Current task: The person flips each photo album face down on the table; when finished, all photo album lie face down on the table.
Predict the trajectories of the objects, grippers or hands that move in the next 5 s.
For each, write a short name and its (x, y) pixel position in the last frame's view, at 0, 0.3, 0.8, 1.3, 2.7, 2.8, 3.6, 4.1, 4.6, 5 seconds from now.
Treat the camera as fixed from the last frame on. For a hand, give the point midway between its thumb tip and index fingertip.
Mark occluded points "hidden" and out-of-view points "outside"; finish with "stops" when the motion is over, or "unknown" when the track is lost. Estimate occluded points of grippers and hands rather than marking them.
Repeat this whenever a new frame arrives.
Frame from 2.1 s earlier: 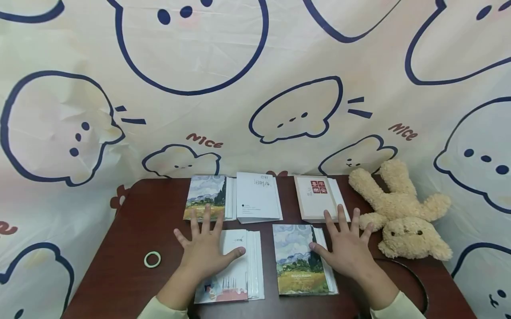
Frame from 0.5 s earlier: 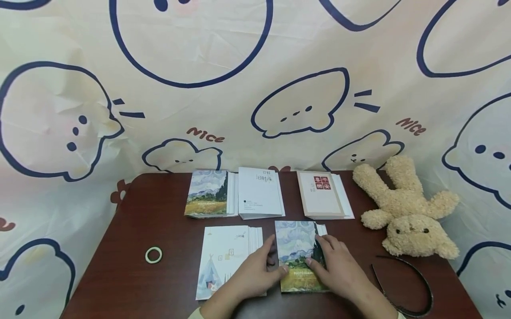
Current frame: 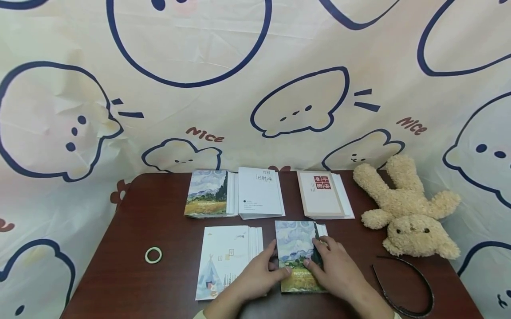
landscape-painting photo album with green spine: (302, 256) (302, 256) (300, 255) (299, 254) (290, 254) (290, 254) (295, 253) (302, 254) (307, 255) (311, 256)
left hand: (277, 254) (278, 254) (275, 253) (275, 249) (279, 247) (279, 247) (284, 246) (291, 249) (294, 254) (293, 258)
right hand: (303, 250) (302, 250) (300, 249) (297, 249) (290, 251) (289, 251) (296, 243) (306, 237) (312, 239) (318, 241)

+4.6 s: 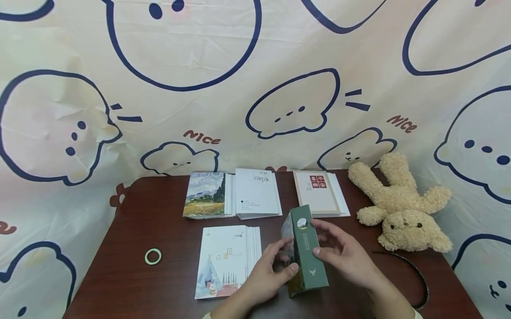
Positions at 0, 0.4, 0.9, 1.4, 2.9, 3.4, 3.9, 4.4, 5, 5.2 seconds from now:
landscape-painting photo album with green spine: (303, 252) (307, 252) (311, 253) (315, 254) (306, 256) stops
left hand: (291, 251) (290, 255) (290, 258) (290, 256) (283, 254) (284, 254) (278, 252) (269, 249) (251, 247) (244, 248)
right hand: (307, 235) (313, 237) (321, 238) (331, 238) (325, 250) (322, 249) (315, 244) (301, 242) (277, 249) (271, 251)

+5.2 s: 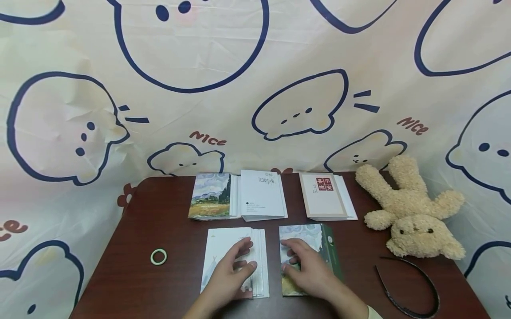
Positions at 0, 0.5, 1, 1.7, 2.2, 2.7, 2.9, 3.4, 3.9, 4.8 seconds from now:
left hand: (248, 250) (226, 252) (210, 251) (204, 251) (205, 251) (202, 249) (202, 248) (199, 246) (199, 244) (203, 252)
right hand: (276, 254) (262, 256) (249, 259) (247, 263) (248, 262) (245, 263) (244, 262) (239, 261) (239, 259) (235, 261)

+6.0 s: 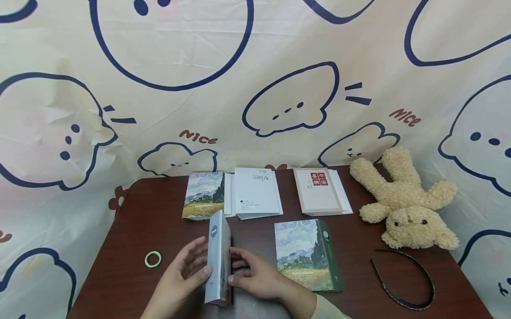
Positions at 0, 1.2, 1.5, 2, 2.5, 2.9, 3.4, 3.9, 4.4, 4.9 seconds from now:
white photo album with tent illustration and blue spine: (219, 260) (224, 259) (227, 258) (232, 259) (238, 258) (241, 258) (240, 259) (236, 260) (232, 261) (230, 261)
left hand: (205, 250) (216, 251) (218, 251) (222, 251) (225, 255) (226, 257) (222, 259) (218, 260) (211, 258) (210, 260)
right hand: (223, 263) (225, 247) (226, 246) (228, 248) (238, 249) (245, 248) (249, 248) (251, 250) stops

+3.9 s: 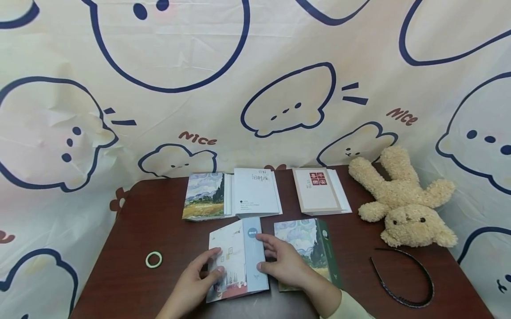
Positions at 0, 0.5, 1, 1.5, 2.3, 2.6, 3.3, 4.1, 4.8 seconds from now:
left hand: (217, 259) (211, 258) (210, 259) (210, 259) (197, 239) (189, 230) (184, 221) (182, 212) (173, 213)
right hand: (250, 250) (247, 254) (250, 253) (251, 253) (228, 240) (220, 232) (206, 220) (204, 215) (200, 218)

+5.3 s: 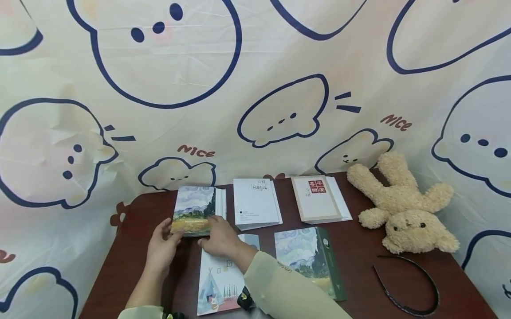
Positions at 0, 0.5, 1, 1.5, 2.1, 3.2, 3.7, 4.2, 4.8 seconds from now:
landscape-painting photo album with green spine: (196, 211) (191, 209) (187, 209) (185, 208) (186, 206) (191, 203) (195, 202) (200, 204) (205, 206)
left hand: (170, 224) (165, 222) (163, 220) (163, 218) (169, 217) (182, 217) (188, 219) (195, 224) (198, 229)
right hand: (199, 229) (195, 230) (194, 232) (191, 233) (186, 232) (192, 205) (193, 200) (197, 200) (204, 202)

